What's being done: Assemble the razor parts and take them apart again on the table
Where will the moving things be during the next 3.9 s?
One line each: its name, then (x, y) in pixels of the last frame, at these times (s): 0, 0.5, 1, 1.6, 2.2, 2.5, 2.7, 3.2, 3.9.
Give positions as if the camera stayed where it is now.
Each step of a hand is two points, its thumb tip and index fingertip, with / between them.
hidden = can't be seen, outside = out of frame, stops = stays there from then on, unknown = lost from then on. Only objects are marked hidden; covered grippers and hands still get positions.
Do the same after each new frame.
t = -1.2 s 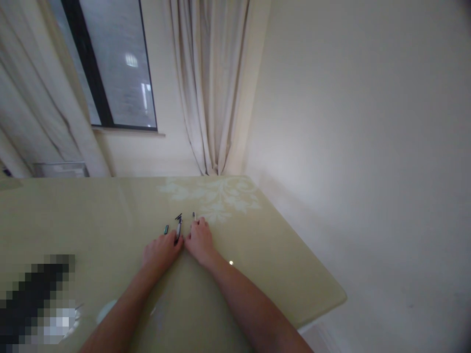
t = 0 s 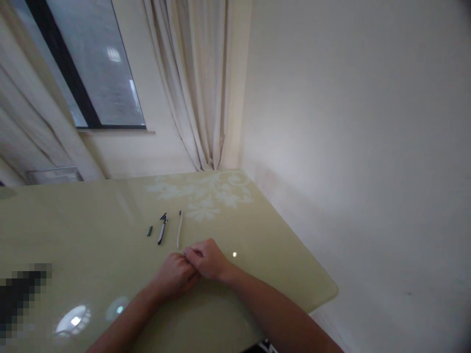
black and silver razor handle: (163, 230) (163, 230) (163, 228) (165, 225) (207, 233) (196, 243) (196, 246) (196, 248) (210, 233)
green and black razor cartridge: (163, 216) (163, 216) (163, 216) (165, 209) (202, 213) (187, 237) (187, 242) (186, 245) (187, 241)
left hand: (196, 270)/(193, 279) (161, 232)/(162, 240) (167, 231)/(158, 244) (167, 233)/(161, 243) (184, 236)/(187, 236) (190, 244)/(193, 224) (193, 251)/(196, 232) (192, 256)/(198, 238) (195, 246)/(195, 230)
right hand: (185, 251)/(197, 262) (194, 240)/(207, 251) (194, 242)/(205, 251) (193, 239)/(205, 249) (207, 222)/(206, 235) (197, 234)/(202, 251) (196, 239)/(203, 255) (195, 245)/(204, 259) (210, 221)/(210, 243)

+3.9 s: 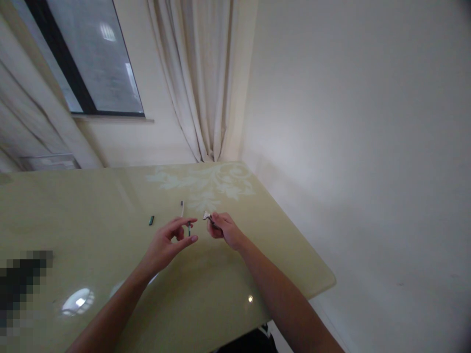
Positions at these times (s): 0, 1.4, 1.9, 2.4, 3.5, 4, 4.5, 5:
black and silver razor handle: (213, 224) (235, 203) (231, 205) (212, 217) (211, 228) (216, 216) (209, 224) (209, 224)
green and black razor cartridge: (189, 230) (222, 206) stops
green and black razor cartridge: (152, 221) (152, 221) (152, 220) (197, 224) (195, 234) (192, 217) (193, 221) (194, 222)
left hand: (197, 236)/(197, 220) (198, 207)/(198, 207) (153, 222)/(152, 219) (203, 230)/(199, 218) (201, 228)/(200, 241) (194, 223)/(199, 213) (197, 228)/(201, 214) (199, 228)/(200, 213)
right hand: (213, 212)/(212, 233) (237, 194)/(231, 210) (234, 196)/(227, 214) (204, 222)/(202, 226) (202, 236)/(202, 233) (210, 217)/(203, 217) (203, 224)/(198, 229) (203, 226)/(200, 233)

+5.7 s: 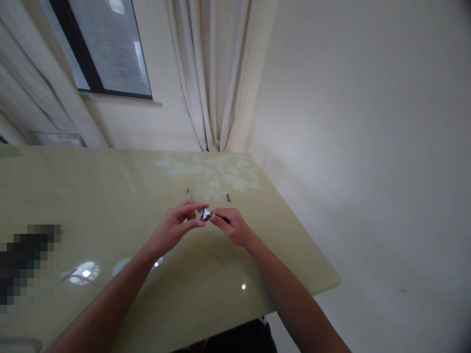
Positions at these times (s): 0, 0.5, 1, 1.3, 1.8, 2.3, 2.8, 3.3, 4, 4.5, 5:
black and silver razor handle: (217, 216) (218, 217) (218, 215) (218, 216) (218, 213) (238, 193) (242, 196) (242, 196) (242, 200) stops
green and black razor cartridge: (228, 197) (228, 197) (228, 197) (228, 197) (228, 197) (228, 197) (228, 197) (228, 197) (228, 197) (228, 197) (219, 205)
green and black razor cartridge: (202, 214) (203, 215) (205, 213) (204, 213) (204, 210) (227, 184) (238, 190) stops
white toothbrush with dark bristles: (188, 195) (188, 195) (188, 195) (188, 195) (188, 195) (188, 195) (188, 207) (190, 206) (243, 200) (275, 186) (272, 185)
left hand: (205, 221)/(208, 207) (205, 221)/(209, 207) (205, 222)/(208, 203) (207, 221)/(209, 207) (206, 217)/(208, 204) (191, 205)/(187, 209) (192, 216)/(182, 225) (187, 215)/(181, 225) (212, 221)/(204, 232) (226, 200)/(220, 191) (221, 206)/(221, 205)
right hand: (210, 218)/(208, 225) (209, 219)/(209, 228) (210, 218)/(207, 225) (210, 218)/(206, 223) (210, 216)/(209, 218) (233, 192)/(231, 193) (239, 197)/(240, 197) (238, 195)/(239, 196) (220, 196)/(214, 203) (258, 182)/(250, 196) (257, 183)/(250, 199)

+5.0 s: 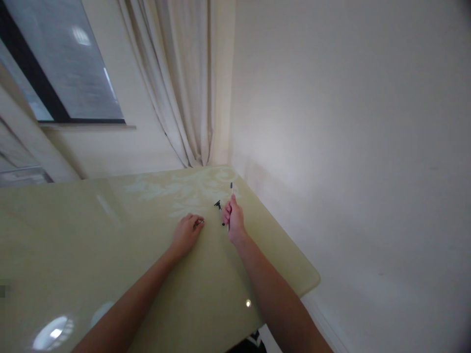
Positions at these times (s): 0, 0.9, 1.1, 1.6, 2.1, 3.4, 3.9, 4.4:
green and black razor cartridge: (198, 223) (181, 232) (180, 231) (181, 232) (176, 230) (167, 225) stops
white toothbrush with dark bristles: (233, 197) (185, 219) (181, 221) (187, 220) (176, 224) (166, 230) (166, 234) (172, 228)
left hand: (203, 222)/(204, 221) (185, 233)/(186, 231) (183, 234)/(183, 233) (186, 238)/(183, 231) (179, 231)/(179, 221) (174, 228)/(174, 217) stops
right hand: (232, 193)/(229, 210) (198, 213)/(195, 230) (187, 226)/(191, 233) (191, 224)/(194, 229) (187, 232)/(189, 235) (189, 225)/(186, 228) (189, 229)/(185, 224) (193, 225)/(192, 225)

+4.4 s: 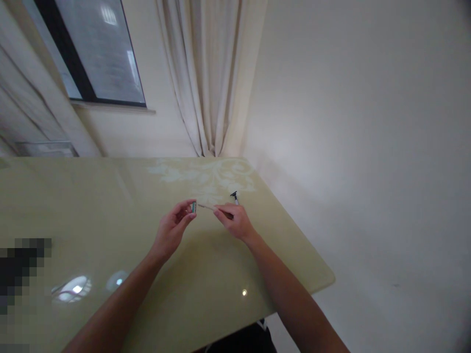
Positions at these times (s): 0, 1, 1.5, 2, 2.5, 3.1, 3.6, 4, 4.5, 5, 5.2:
white toothbrush with dark bristles: (213, 209) (214, 211) (209, 217) (214, 209) (211, 212) (213, 212) (214, 209) (214, 210) (209, 214) (209, 218) (213, 211)

